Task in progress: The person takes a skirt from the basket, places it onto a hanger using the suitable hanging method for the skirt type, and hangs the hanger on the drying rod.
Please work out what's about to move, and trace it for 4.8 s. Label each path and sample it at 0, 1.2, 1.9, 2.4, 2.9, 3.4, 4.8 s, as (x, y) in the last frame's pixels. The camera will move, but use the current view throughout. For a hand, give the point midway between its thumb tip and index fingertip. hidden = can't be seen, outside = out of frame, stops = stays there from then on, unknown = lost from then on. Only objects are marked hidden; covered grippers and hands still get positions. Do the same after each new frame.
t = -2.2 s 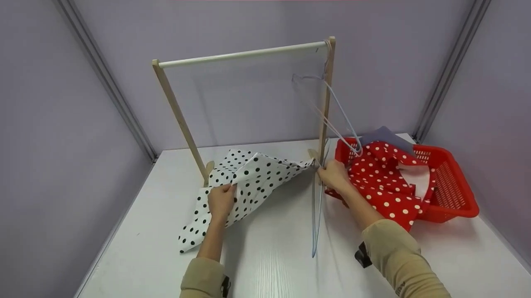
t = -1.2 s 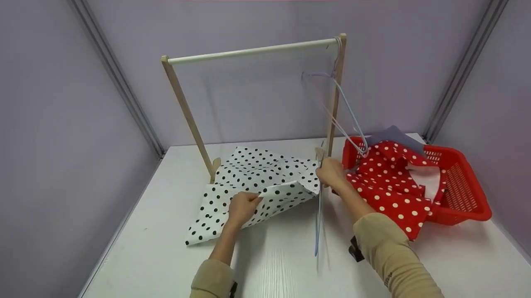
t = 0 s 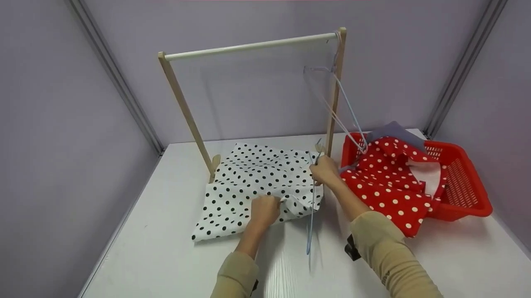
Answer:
white skirt with black polka dots: (257, 187) (260, 187) (260, 188) (262, 188) (265, 194) stops
light blue wire hanger: (313, 199) (316, 202) (313, 201) (313, 201) (311, 202) (304, 201) (289, 190)
left hand: (275, 206) (278, 212) (278, 212) (283, 213) (292, 228) (276, 238) (291, 222)

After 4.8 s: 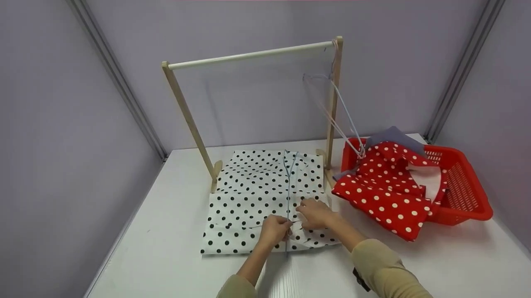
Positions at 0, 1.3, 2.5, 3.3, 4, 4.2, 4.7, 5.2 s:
white skirt with black polka dots: (267, 201) (272, 202) (272, 199) (273, 196) (276, 192) (275, 194) stops
light blue wire hanger: (289, 195) (281, 187) (266, 179) (273, 172) (268, 167) (270, 170) (268, 172) (263, 174)
left hand: (291, 227) (282, 220) (264, 214) (269, 206) (265, 195) (266, 199) (267, 202) (260, 204)

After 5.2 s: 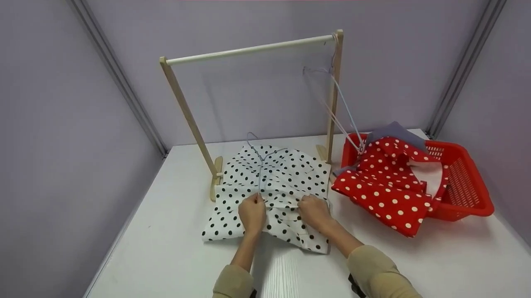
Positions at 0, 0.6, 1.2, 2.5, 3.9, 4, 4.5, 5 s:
light blue wire hanger: (262, 170) (256, 171) (268, 164) (263, 161) (258, 168) (257, 168) (263, 166) (264, 159)
right hand: (300, 209) (305, 204) (292, 213) (312, 195) (313, 192) (314, 188) (319, 195) (307, 208)

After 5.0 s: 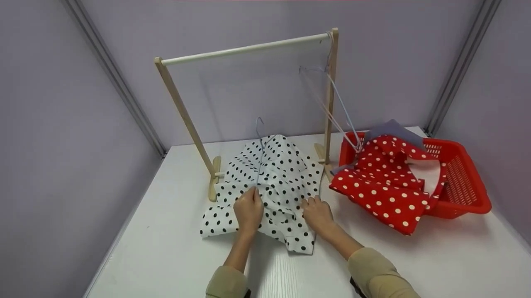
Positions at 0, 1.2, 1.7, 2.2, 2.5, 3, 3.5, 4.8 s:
white skirt with black polka dots: (271, 190) (270, 191) (253, 171) (241, 142) (231, 137) (226, 150) (223, 151) (220, 154)
light blue wire hanger: (261, 158) (254, 156) (233, 132) (211, 101) (201, 93) (196, 104) (195, 106) (193, 109)
left hand: (256, 194) (250, 188) (233, 168) (213, 135) (204, 124) (198, 135) (195, 139) (192, 147)
right hand: (305, 207) (354, 188) stops

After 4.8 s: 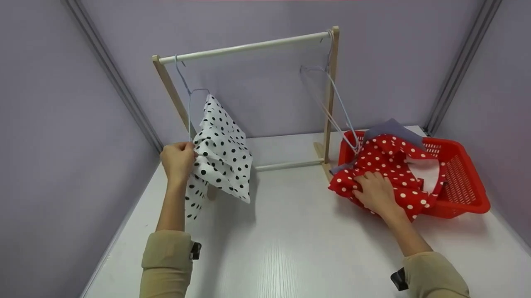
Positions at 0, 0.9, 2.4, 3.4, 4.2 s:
left hand: (190, 146) (187, 144) (286, 180) (341, 177) (349, 176)
right hand: (354, 187) (355, 186) (357, 186) (392, 185) (419, 198)

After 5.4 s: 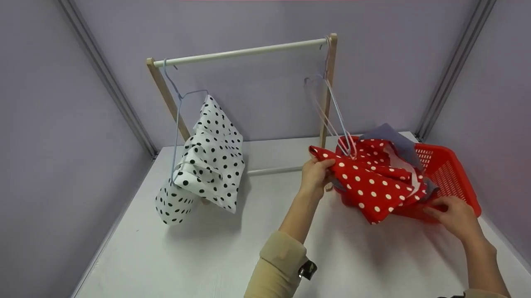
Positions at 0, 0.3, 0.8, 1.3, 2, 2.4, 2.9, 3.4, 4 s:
red skirt with white polka dots: (373, 176) (358, 180) (335, 181) (314, 188) (300, 190) (297, 196) (299, 195) (297, 196) (297, 206)
left hand: (331, 160) (304, 167) (272, 174) (248, 186) (243, 188) (254, 195) (257, 188) (258, 185) (256, 191)
right hand: (427, 208) (425, 208) (424, 206) (427, 204) (415, 185) (353, 192) (295, 230) (285, 211) (300, 187)

